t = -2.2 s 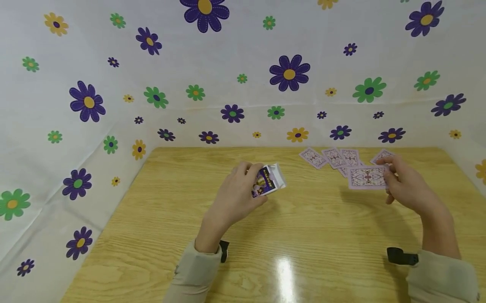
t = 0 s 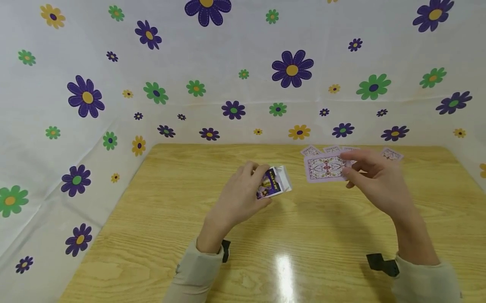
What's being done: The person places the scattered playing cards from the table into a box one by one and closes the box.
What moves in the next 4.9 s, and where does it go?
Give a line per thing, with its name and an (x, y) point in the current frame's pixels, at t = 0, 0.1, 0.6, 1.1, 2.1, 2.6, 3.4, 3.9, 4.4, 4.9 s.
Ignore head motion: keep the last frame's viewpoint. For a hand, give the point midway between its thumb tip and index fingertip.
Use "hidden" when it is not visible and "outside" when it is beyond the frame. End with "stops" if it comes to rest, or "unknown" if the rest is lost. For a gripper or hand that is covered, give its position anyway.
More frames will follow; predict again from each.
purple playing card box: (267, 183) (268, 183) (271, 186) (273, 187) (273, 188) (274, 188) (275, 188) stops
pink patterned playing card: (327, 167) (323, 170) (311, 176) (307, 179) (303, 181) (301, 181) (298, 183) (293, 185) (290, 185) (288, 186)
left hand: (262, 182) (262, 182) (266, 184) (268, 185) (269, 186) (269, 187) (270, 187) stops
right hand: (329, 164) (325, 166) (314, 172) (308, 174) (305, 175) (303, 176) (300, 175) (298, 178) (295, 179) (289, 182)

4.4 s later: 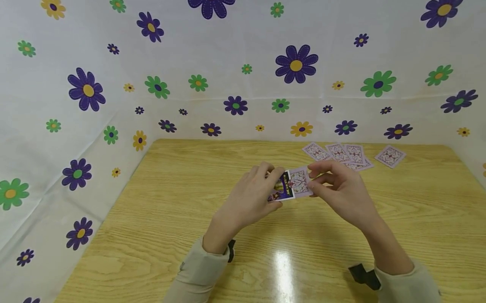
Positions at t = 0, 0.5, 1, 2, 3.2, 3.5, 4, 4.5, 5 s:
purple playing card box: (279, 186) (280, 186) (280, 187) (274, 180) (269, 178) stops
pink patterned playing card: (390, 156) (390, 156) (390, 156) (390, 156) (389, 156) (389, 156) (391, 162) (390, 165) (387, 167)
left hand: (274, 185) (275, 186) (274, 185) (268, 180) (263, 177) stops
right hand: (297, 176) (292, 179) (284, 183) (297, 175) unknown

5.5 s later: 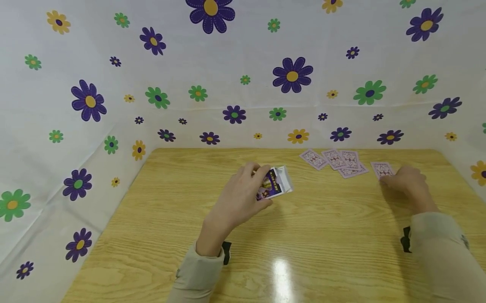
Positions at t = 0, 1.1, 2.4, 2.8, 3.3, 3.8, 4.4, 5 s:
pink patterned playing card: (384, 171) (383, 173) (388, 168) (389, 155) (372, 154) (360, 147) (336, 159) (325, 168)
right hand: (375, 181) (374, 179) (381, 168) (374, 159) (362, 158) (351, 156) (336, 158) (324, 167)

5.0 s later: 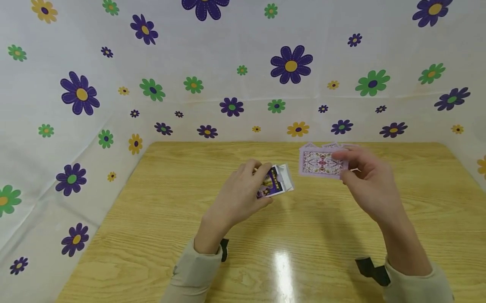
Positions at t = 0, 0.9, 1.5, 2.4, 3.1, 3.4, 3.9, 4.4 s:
pink patterned playing card: (323, 163) (307, 176) (306, 178) (301, 178) (301, 179) (298, 180) (291, 181) (289, 181)
right hand: (323, 162) (308, 174) (307, 176) (306, 175) (305, 176) (302, 175) (298, 178) (291, 181)

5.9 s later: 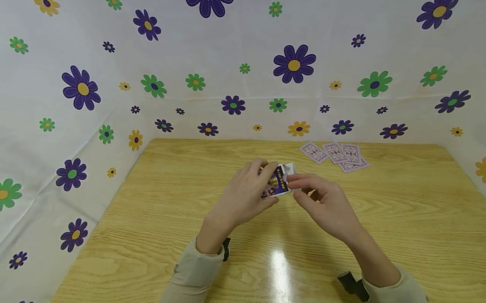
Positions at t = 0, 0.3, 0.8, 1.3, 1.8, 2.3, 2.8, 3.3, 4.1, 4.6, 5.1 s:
purple playing card box: (274, 182) (272, 180) (271, 179) (267, 180) (269, 179) (265, 178) (263, 176) (260, 177) (258, 174) (258, 174) (267, 174)
pink patterned playing card: (314, 152) (314, 152) (314, 152) (312, 153) (312, 161) (310, 170) (312, 172) (312, 171) (320, 164) (324, 162) (331, 155)
left hand: (268, 180) (267, 180) (264, 178) (262, 178) (262, 179) (259, 177) (257, 176) (254, 176) (252, 173) (252, 174) (262, 173)
right hand: (280, 187) (289, 180) (305, 159) (306, 157) (306, 168) (306, 173) (307, 176) (307, 175) (318, 158) (324, 157) (330, 153)

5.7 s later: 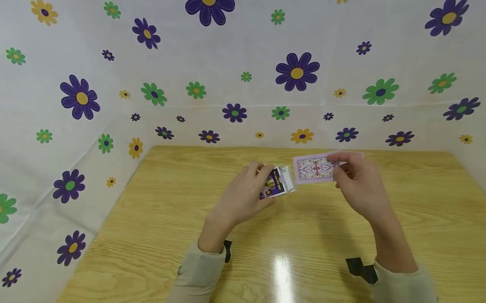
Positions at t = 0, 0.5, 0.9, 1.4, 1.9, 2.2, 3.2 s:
pink patterned playing card: (315, 168) (305, 179) (305, 179) (306, 179) (303, 180) (300, 180) (294, 182)
right hand: (318, 163) (308, 171) (308, 171) (308, 171) (305, 173) (302, 172) (296, 174)

